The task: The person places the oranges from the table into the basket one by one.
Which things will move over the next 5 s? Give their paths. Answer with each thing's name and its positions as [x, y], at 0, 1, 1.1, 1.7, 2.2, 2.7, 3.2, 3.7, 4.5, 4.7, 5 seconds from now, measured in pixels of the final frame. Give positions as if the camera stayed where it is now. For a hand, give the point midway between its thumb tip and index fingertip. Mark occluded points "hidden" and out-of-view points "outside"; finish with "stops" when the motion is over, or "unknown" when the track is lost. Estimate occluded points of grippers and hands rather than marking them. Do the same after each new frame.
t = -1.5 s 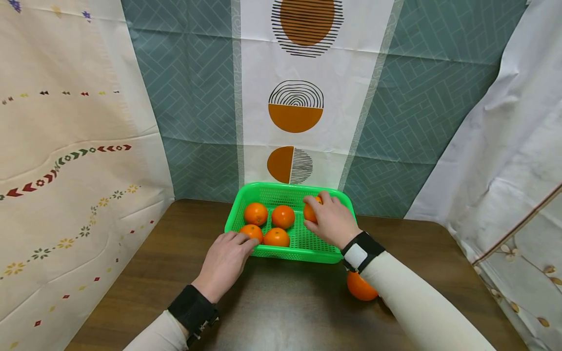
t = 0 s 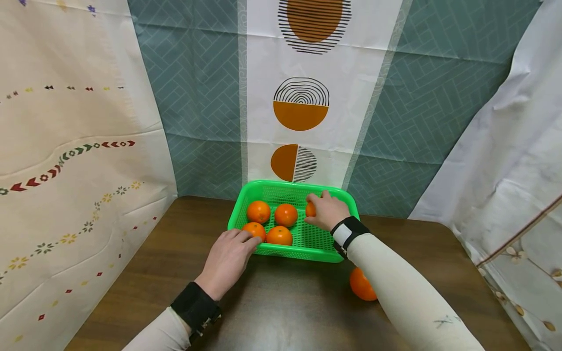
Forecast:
orange: [316, 209] [314, 212] [313, 212] [312, 215] [309, 216] stops

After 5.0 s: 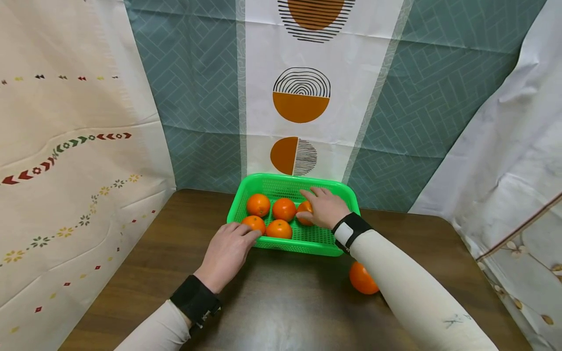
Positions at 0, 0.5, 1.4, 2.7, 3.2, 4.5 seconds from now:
right hand: [297, 203] [296, 209] [300, 218] [322, 239] [335, 250] [356, 267]

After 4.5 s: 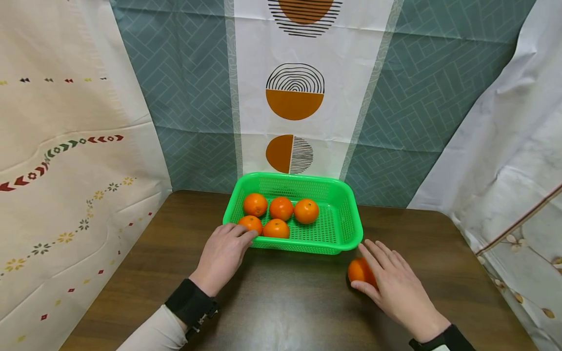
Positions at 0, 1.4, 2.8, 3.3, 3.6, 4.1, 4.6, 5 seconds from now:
orange: [362, 274] [362, 274] [360, 274] [358, 274] [357, 274] [357, 272] [357, 267] [352, 252]
right hand: [353, 266] [351, 274] [348, 274] [346, 273] [346, 274] [346, 273] [344, 266] [341, 251]

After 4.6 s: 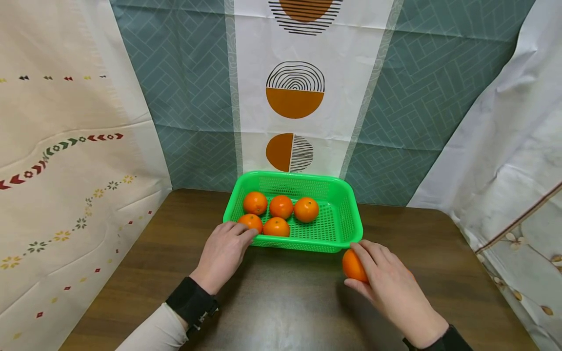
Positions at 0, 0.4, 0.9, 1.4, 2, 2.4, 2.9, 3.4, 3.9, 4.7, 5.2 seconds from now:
orange: [357, 265] [352, 250] [343, 233] [330, 223] [314, 220] [308, 221] [305, 224] [303, 227] stops
right hand: [344, 264] [341, 249] [332, 234] [320, 223] [306, 219] [301, 219] [297, 223] [295, 227] [297, 229] stops

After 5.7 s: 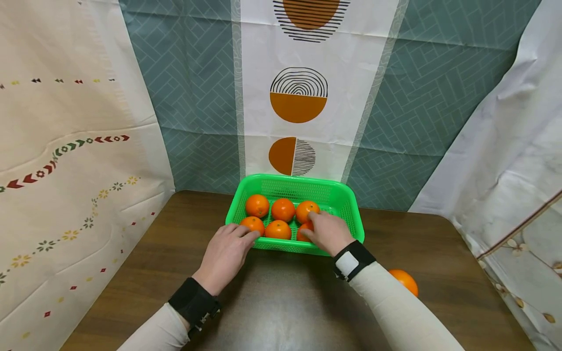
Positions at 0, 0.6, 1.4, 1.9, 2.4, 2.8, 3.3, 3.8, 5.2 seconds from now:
right hand: [304, 231] [302, 229] [313, 228] [334, 238] [352, 253] [360, 261] [368, 269] [374, 278] [379, 284]

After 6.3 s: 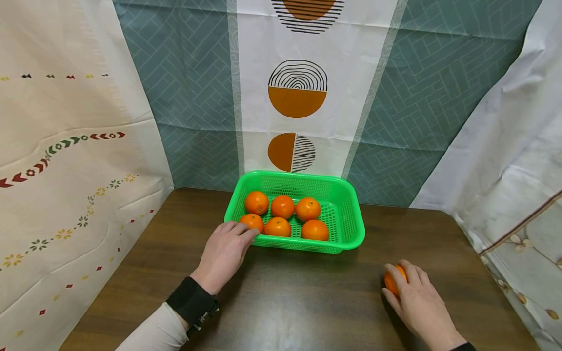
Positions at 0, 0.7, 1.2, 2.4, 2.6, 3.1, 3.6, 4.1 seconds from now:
orange: [400, 281] [407, 242] [392, 232] [337, 219] [341, 212] [339, 205] [336, 208] [336, 212]
left hand: [254, 238] [254, 238] [254, 238] [253, 238] [254, 238] [254, 238] [249, 232] [234, 222]
right hand: [382, 280] [390, 241] [378, 233] [322, 218] [326, 212] [325, 205] [324, 207] [324, 210]

